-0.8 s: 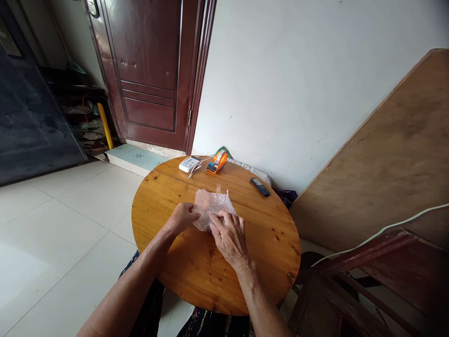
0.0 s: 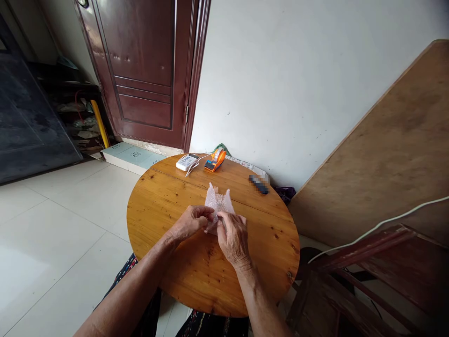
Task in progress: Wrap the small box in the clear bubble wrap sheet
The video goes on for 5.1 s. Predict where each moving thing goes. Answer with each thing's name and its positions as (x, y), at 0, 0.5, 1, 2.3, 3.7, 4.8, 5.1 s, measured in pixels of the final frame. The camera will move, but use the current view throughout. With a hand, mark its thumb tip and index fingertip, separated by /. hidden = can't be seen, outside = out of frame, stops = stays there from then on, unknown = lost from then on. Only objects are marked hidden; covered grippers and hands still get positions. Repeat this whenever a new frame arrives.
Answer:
left hand: (205, 223)/(216, 215) (211, 227)/(220, 223) (212, 229)/(221, 224) (212, 228)/(221, 223) (212, 227)/(222, 222) (211, 226)/(218, 217) (218, 221)/(218, 217)
right hand: (220, 221)/(215, 215) (228, 221)/(222, 216) (230, 219)/(230, 210) (227, 216)/(227, 208) (224, 216)/(222, 209) (219, 222)/(216, 210) (221, 226)/(215, 209)

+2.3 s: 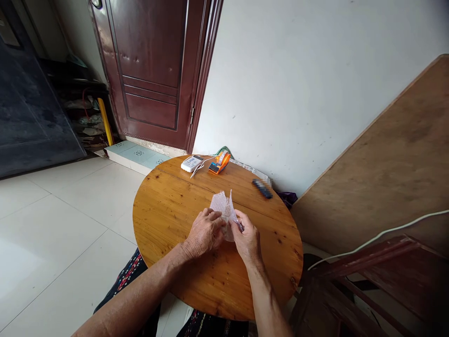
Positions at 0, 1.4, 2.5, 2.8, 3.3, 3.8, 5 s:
clear bubble wrap sheet: (224, 212) (222, 210) (221, 205) (222, 204) (222, 210) (221, 209) (221, 224)
left hand: (217, 231)/(226, 227) (217, 230)/(227, 225) (217, 228)/(224, 220) (223, 224)/(224, 220) (218, 228)/(223, 215) (219, 228)/(226, 208) (221, 227)/(220, 212)
right hand: (232, 220)/(232, 211) (230, 220)/(227, 212) (225, 225)/(221, 213) (226, 229)/(221, 212) (238, 217)/(235, 212) (225, 205)/(229, 199) (226, 226)/(222, 226)

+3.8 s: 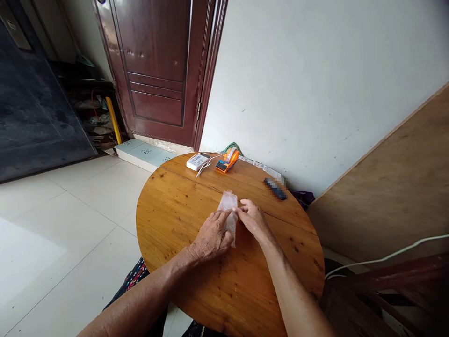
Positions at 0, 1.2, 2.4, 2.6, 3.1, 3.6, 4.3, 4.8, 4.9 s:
clear bubble wrap sheet: (229, 212) (228, 228) (230, 232) (230, 233) (227, 232) stops
left hand: (225, 233)/(233, 211) (229, 232)/(227, 215) (228, 233)/(225, 209) (226, 232)/(225, 210) (224, 227)/(224, 210) (222, 222)/(222, 210) (223, 220)/(223, 211) (220, 235)/(226, 221) (220, 235)/(224, 220)
right hand: (233, 207)/(237, 200) (234, 232)/(229, 232) (231, 215)/(231, 218) (231, 213)/(232, 217) (231, 216)/(230, 220) stops

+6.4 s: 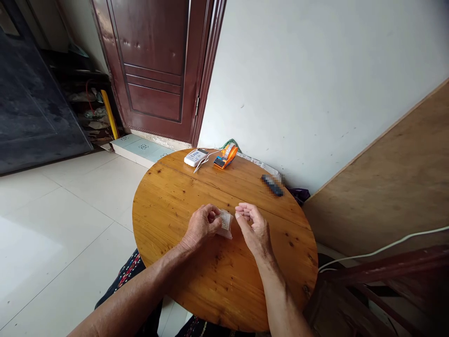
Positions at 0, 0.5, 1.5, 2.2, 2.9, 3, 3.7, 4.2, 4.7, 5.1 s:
left hand: (217, 221)/(218, 217) (217, 221)/(219, 217) (227, 228)/(223, 216) (226, 226)/(224, 217) (225, 226)/(222, 217) (225, 225)/(222, 217) (223, 225)/(222, 216) (223, 225)/(222, 216) (220, 224)/(222, 216) (220, 224)/(222, 216)
right hand: (237, 212)/(236, 207) (231, 207)/(231, 203) (229, 211)/(223, 210) (232, 218)/(223, 213) (230, 218)/(223, 216) (230, 218)/(223, 216) (230, 218)/(226, 220) (230, 219)/(225, 220) stops

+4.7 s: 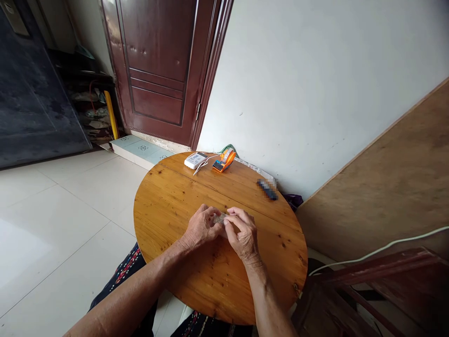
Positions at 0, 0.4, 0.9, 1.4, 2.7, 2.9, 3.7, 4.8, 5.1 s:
clear bubble wrap sheet: (219, 221) (219, 221) (221, 223) (218, 223) (222, 223) (223, 223) (222, 224) (227, 204) (225, 204)
left hand: (218, 224)/(220, 216) (218, 223)/(219, 216) (214, 219)/(217, 213) (209, 210)/(207, 206) (216, 223)/(218, 212) (217, 223)/(218, 212) (215, 225)/(218, 215) (213, 205)/(212, 201) (220, 219)/(218, 206)
right hand: (228, 219)/(224, 221) (227, 221)/(223, 223) (228, 220)/(226, 214) (234, 216)/(232, 210) (222, 205)/(222, 203) (223, 204)/(223, 203) (223, 203)/(223, 198) (241, 172)/(241, 167) (253, 193)/(253, 193)

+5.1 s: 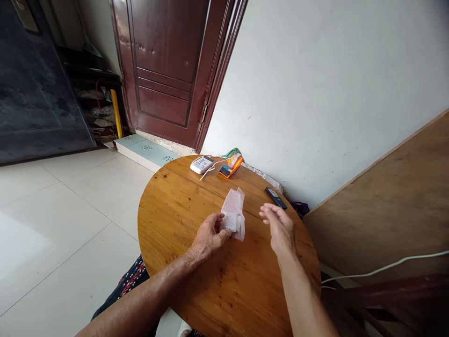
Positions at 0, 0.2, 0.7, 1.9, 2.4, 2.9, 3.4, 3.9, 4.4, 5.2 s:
clear bubble wrap sheet: (233, 214) (232, 213) (239, 218) (234, 216) (232, 216) (229, 215) (229, 213) (235, 221) (228, 223) (222, 226)
left hand: (228, 231)/(225, 216) (228, 233)/(225, 217) (215, 218)/(215, 222) (212, 220)/(208, 207) (213, 217)/(213, 207) unknown
right hand: (264, 205)/(262, 204) (239, 216)/(241, 210) (256, 222)/(252, 219) (252, 222)/(245, 220) (247, 224)/(247, 230) (246, 227)/(250, 234) (247, 227)/(247, 233) (250, 225)/(246, 230) (250, 221)/(243, 230) (229, 233)/(232, 220)

